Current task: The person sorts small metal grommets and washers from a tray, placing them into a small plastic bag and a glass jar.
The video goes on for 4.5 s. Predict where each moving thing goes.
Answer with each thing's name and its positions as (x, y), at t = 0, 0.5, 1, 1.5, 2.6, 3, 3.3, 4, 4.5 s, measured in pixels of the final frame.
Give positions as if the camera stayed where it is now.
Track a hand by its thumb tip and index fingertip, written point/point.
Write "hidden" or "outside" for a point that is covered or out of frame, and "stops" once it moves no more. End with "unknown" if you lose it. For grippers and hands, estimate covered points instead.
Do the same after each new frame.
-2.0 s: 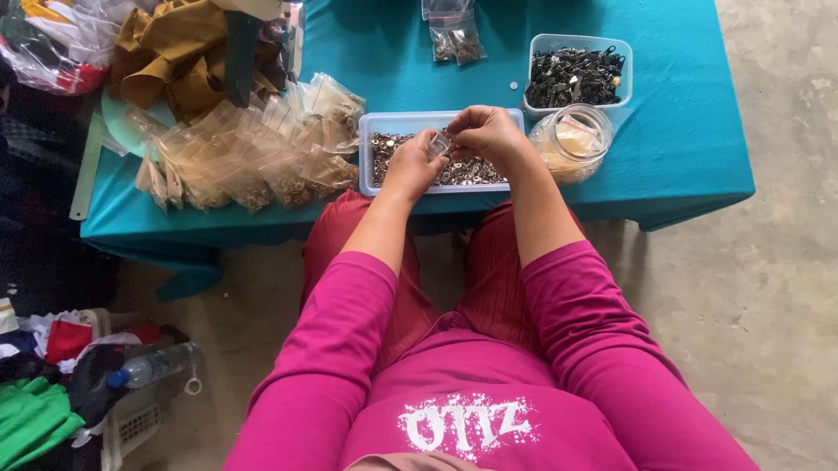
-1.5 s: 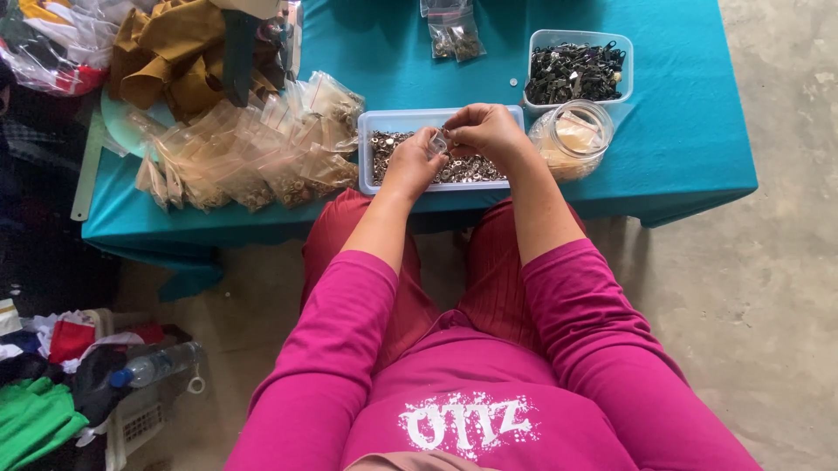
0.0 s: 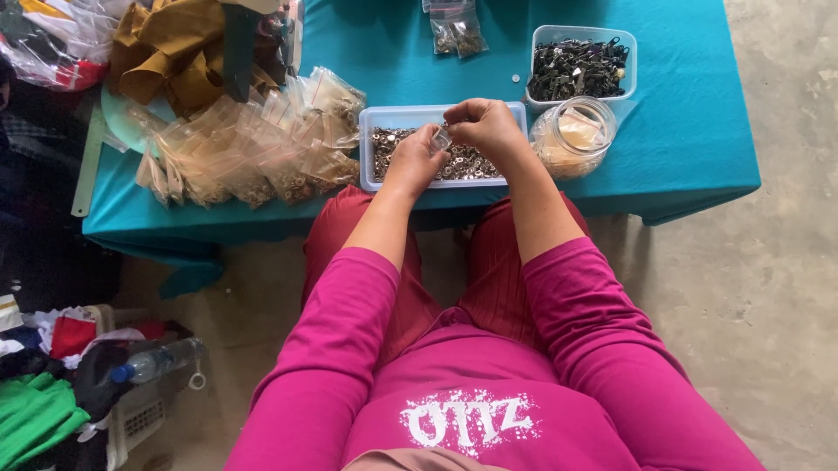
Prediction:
small clear plastic bag: (440, 139) (441, 139) (441, 139) (439, 140) (438, 137) (438, 135) (443, 136) (447, 132) (377, 126)
left hand: (446, 155)/(443, 134) (446, 155)/(442, 133) (446, 154)/(444, 134) (447, 154)/(444, 134) (444, 151)/(437, 136) (445, 146)/(445, 129) (446, 146)/(457, 119) (468, 139)/(468, 121) (393, 122)/(398, 113)
right hand: (447, 133)/(442, 113) (453, 129)/(443, 116) (454, 129)/(439, 119) (453, 132)/(439, 123) (449, 108)/(422, 90) (450, 127)/(434, 96) (450, 140)/(446, 133) (456, 116)/(456, 85) (479, 146)/(473, 124)

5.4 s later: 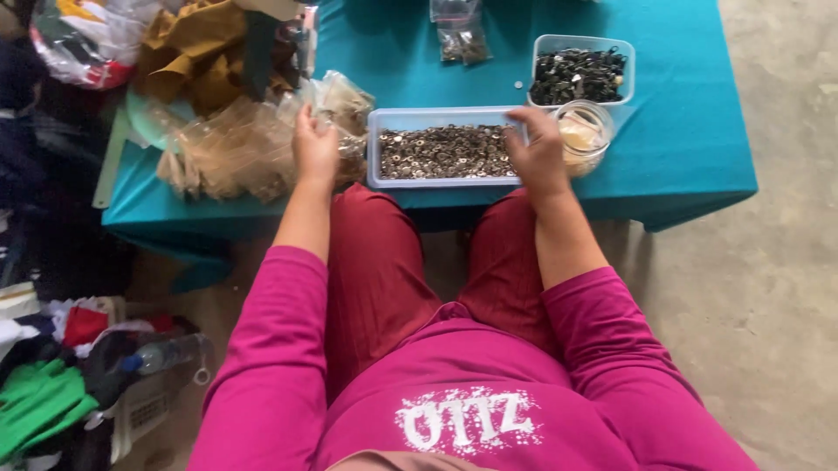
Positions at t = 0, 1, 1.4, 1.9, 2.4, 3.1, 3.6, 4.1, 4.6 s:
small clear plastic bag: hidden (540, 100) (451, 141) (446, 140) (448, 147) (451, 161) (449, 166) (452, 164) (448, 158)
left hand: (333, 129)/(308, 105) (419, 96)/(408, 75) (446, 133)/(443, 119) (443, 127)/(446, 124) (448, 140)/(442, 141) (450, 153)/(454, 154) (462, 144)/(469, 154) (461, 159)/(464, 156) (462, 165)/(463, 156)
right hand: (509, 130)/(504, 117) (559, 99)/(555, 90) (467, 137)/(455, 122) (468, 147)/(464, 92) (455, 140)/(450, 125) (461, 154)/(454, 150) (460, 166)/(453, 159) (456, 165)/(448, 160) (459, 168)/(456, 160)

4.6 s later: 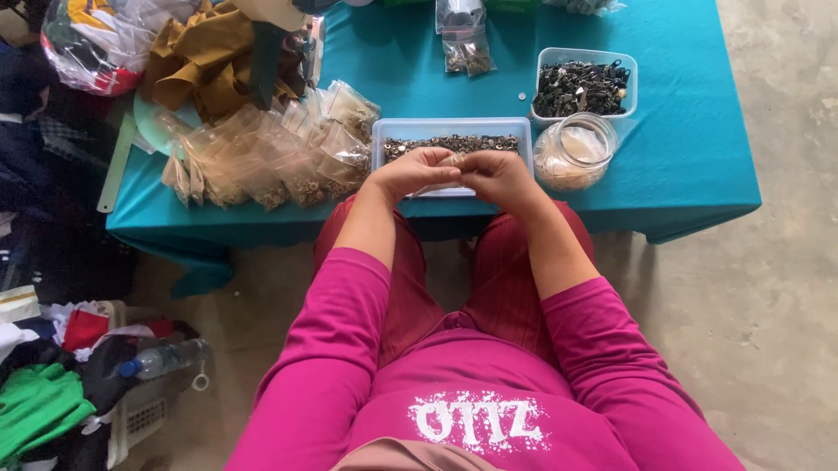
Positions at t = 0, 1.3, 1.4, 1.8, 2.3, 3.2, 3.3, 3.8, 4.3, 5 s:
small clear plastic bag: (449, 167) (425, 128) (429, 133) (433, 144) (433, 147) (443, 156) stops
left hand: (463, 175)/(464, 166) (445, 132)/(430, 111) (455, 144)/(439, 118) (454, 157)/(444, 130) (449, 160)/(440, 136) (451, 169)/(448, 149) stops
right hand: (460, 178)/(457, 171) (451, 182)/(476, 152) (452, 183)/(472, 154) (462, 177)/(459, 167) (466, 152)/(464, 136) (464, 150)/(463, 131) (463, 148)/(464, 130) (464, 152)/(460, 133) stops

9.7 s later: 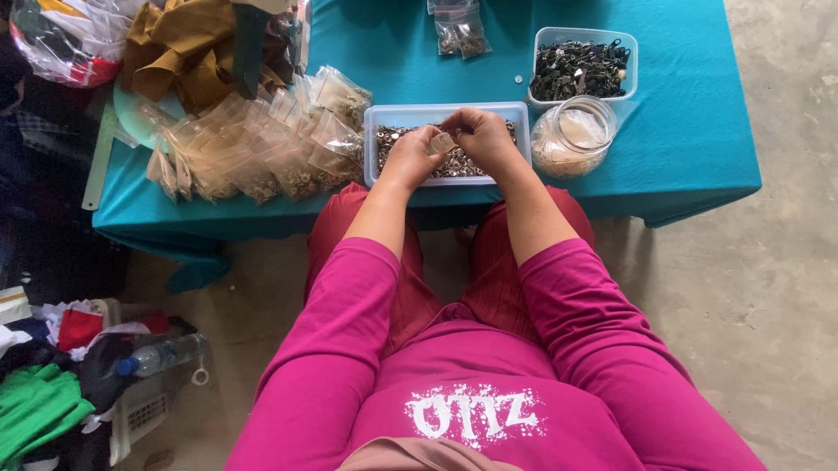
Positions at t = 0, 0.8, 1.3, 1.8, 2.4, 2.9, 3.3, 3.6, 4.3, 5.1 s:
handful of small metal grommets: hidden hidden hidden hidden (472, 136) (467, 134) (458, 135) stops
right hand: (458, 132)/(442, 123) (441, 114)/(425, 102) (458, 99)/(445, 95) (446, 174)/(443, 154) (470, 140)/(462, 122) (465, 132)/(461, 115) (456, 137)/(453, 122) (453, 135)/(453, 124) (458, 139)/(453, 120) (455, 143)/(449, 124)

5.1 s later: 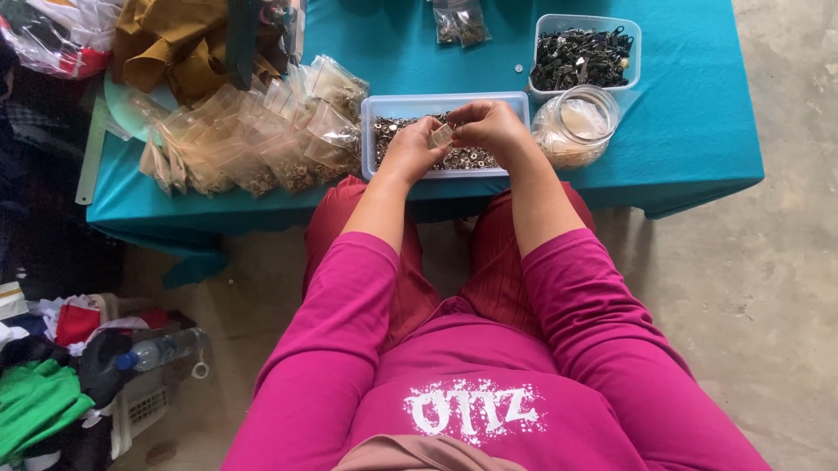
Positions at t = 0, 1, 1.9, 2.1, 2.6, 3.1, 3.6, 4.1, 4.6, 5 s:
small clear plastic bag: (441, 135) (440, 136) (441, 136) (442, 135) (443, 135) (437, 130) (442, 111) (437, 119) (388, 83) (314, 88)
left hand: (449, 149)/(444, 130) (446, 149)/(443, 131) (447, 149)/(444, 131) (448, 149)/(443, 132) (448, 150)/(444, 132) (447, 139)/(448, 122) (451, 134)/(454, 132) (456, 142)/(448, 109) (387, 80)/(393, 82) (313, 84)/(317, 69)
right hand: (455, 133)/(449, 114) (461, 134)/(452, 111) (455, 131)/(446, 115) (460, 129)/(447, 108) (459, 122)/(442, 108) (448, 132)/(442, 131) (451, 103)/(459, 68) (446, 121)/(450, 118) (460, 106)/(460, 92) (459, 102)/(459, 90)

